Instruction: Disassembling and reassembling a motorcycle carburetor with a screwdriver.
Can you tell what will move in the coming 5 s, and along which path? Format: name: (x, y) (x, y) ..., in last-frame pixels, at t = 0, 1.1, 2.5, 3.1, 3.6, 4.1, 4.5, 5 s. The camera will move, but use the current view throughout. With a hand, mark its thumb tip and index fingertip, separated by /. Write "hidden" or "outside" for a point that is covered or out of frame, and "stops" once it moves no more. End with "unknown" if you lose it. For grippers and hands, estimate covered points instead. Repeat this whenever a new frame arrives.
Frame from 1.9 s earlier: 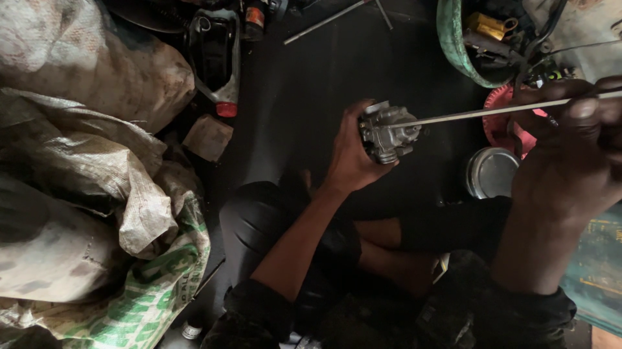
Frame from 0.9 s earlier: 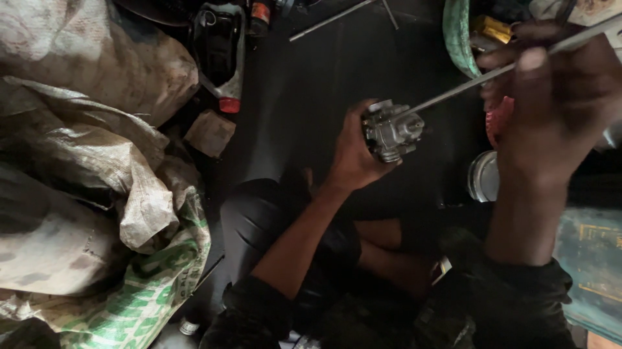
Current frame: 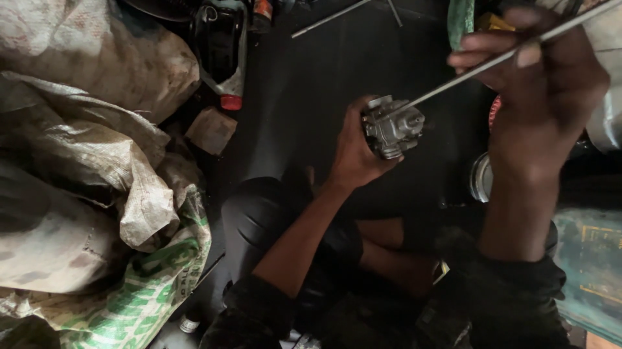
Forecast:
long green-handled screwdriver: (501, 59) (511, 52) (528, 115) (523, 105) (522, 104) (525, 103) (519, 89) (512, 75)
right hand: (515, 32)/(509, 18) (483, 61)/(516, 54) (559, 109)/(552, 106) (582, 95)/(548, 100) (563, 94)/(551, 94) (569, 80)/(543, 82) (535, 76)/(526, 80) (515, 67)/(508, 65)

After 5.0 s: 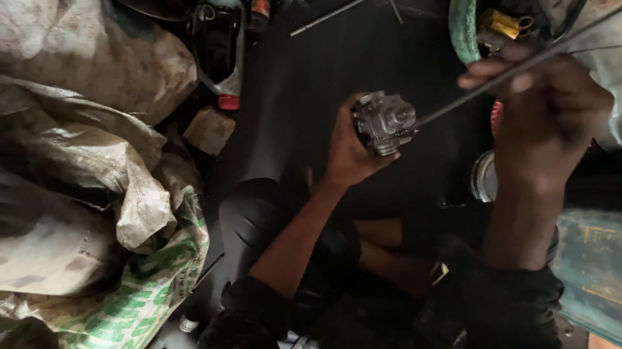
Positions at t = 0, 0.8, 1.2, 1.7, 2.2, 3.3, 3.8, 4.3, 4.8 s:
silver metal carburetor: (385, 122) (384, 122) (383, 122) (380, 122) (376, 127) (381, 130) (379, 127) (373, 156) (363, 144)
long green-handled screwdriver: (510, 74) (506, 87) (509, 95) (509, 92) (561, 90) (551, 83) (536, 35) (497, 59) (494, 69)
left hand: (402, 153)/(363, 93) (402, 153)/(365, 94) (400, 153)/(366, 94) (400, 154)/(363, 95) (397, 155)/(356, 98) (402, 160)/(366, 99) (394, 165)/(367, 94) (350, 181)/(348, 148) (322, 111)/(371, 124)
right hand: (514, 65)/(507, 63) (512, 79)/(521, 69) (524, 73)/(515, 62) (546, 73)/(530, 87) (610, 88)/(586, 86) (523, 75)/(549, 68) (505, 32)/(515, 37) (508, 44)/(513, 17) (498, 58)/(514, 29)

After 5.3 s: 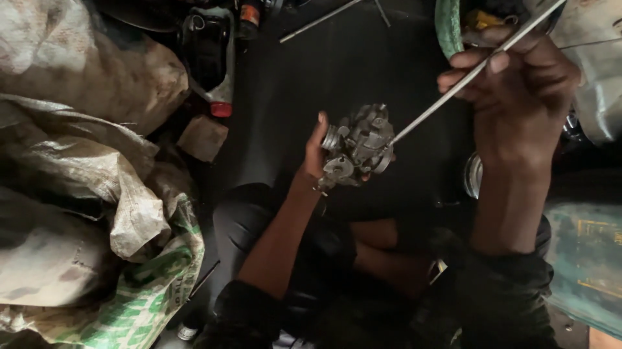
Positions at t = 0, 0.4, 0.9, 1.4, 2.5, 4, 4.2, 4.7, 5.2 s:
silver metal carburetor: (359, 143) (359, 142) (361, 144) (360, 143) (362, 145) (376, 139) (378, 125) (339, 122) (309, 122)
long green-handled screwdriver: (481, 66) (468, 62) (463, 61) (466, 70) (483, 71) (461, 100) (473, 101) (409, 122) (409, 143)
left hand: (319, 111)/(372, 127) (320, 113)/(372, 126) (323, 113)/(373, 125) (322, 111)/(371, 123) (323, 113)/(375, 126) (317, 112)/(358, 126) (311, 130)/(349, 114) (299, 125)/(334, 112) (275, 116)/(304, 101)
right hand: (495, 51)/(489, 40) (486, 51)/(482, 53) (478, 55)/(475, 44) (476, 61)/(475, 53) (498, 64)/(483, 57) (397, 140)/(425, 133) (394, 127)/(425, 125) (350, 150)/(381, 147) (388, 160)/(385, 161)

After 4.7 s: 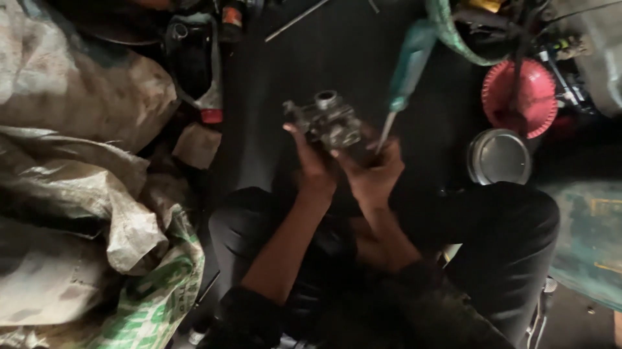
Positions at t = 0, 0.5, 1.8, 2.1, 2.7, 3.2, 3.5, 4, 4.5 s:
silver metal carburetor: (326, 120) (295, 123) (293, 114) (295, 115) (297, 115) (298, 116) (301, 116) stops
long green-handled screwdriver: (392, 116) (394, 137) (380, 242) (368, 223) (363, 221) (363, 215) (366, 225) stops
left hand: (285, 127)/(320, 111) (261, 119)/(289, 103) (256, 109)/(282, 98) (258, 110)/(286, 97) (259, 111)/(291, 97) (262, 111)/(291, 96) (269, 111)/(296, 99) (269, 112)/(296, 101) (273, 109)/(297, 97)
right hand: (335, 148)/(366, 143) (373, 156)/(370, 157) (398, 297)/(391, 253) (393, 275)/(384, 236) (385, 273)/(375, 240) (387, 273)/(381, 234) (388, 276)/(384, 240) stops

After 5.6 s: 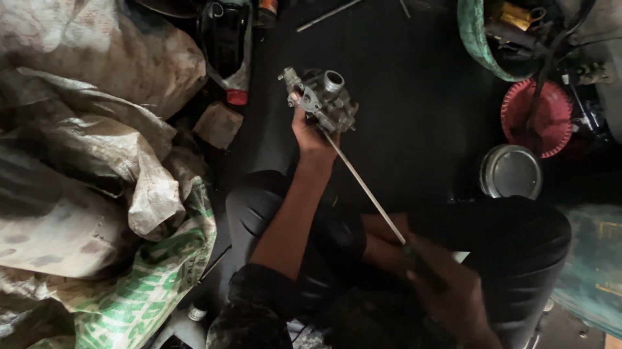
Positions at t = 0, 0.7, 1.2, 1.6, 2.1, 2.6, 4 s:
silver metal carburetor: (325, 99) (325, 105) (316, 101) (315, 101) (315, 96) (309, 98) (312, 92)
long green-handled screwdriver: (383, 212) (360, 215) (360, 215) (369, 208) stops
left hand: (294, 96)/(318, 83) (285, 97)/(327, 82) (277, 99)/(314, 86) (283, 96)/(320, 79) (296, 96)/(321, 81) (296, 99)/(316, 83) (289, 94)/(311, 81)
right hand: (410, 275)/(413, 238) (387, 256)/(388, 230) (385, 262)/(381, 249) (385, 252)/(398, 239) (382, 252)/(370, 236) (377, 258)/(384, 233) (384, 265)/(389, 234)

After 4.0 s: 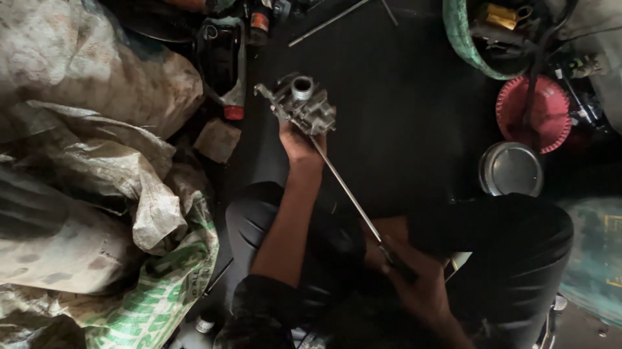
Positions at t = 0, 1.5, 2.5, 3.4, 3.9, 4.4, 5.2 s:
silver metal carburetor: (301, 104) (302, 108) (303, 106) (303, 109) (323, 111) (332, 116) (343, 112)
long green-handled screwdriver: (362, 211) (355, 216) (358, 215) (353, 219) (431, 185) (382, 104) (393, 102)
left hand: (279, 107)/(300, 93) (284, 110)/(303, 95) (285, 112)/(304, 100) (287, 114)/(304, 102) (308, 115)/(321, 97) (310, 120)/(332, 112) (317, 123)/(343, 114)
right hand: (385, 269)/(387, 238) (376, 266)/(377, 245) (377, 260)/(384, 231) (380, 256)/(370, 248) (408, 237)/(414, 219) (345, 149)/(358, 128) (350, 142)/(372, 126)

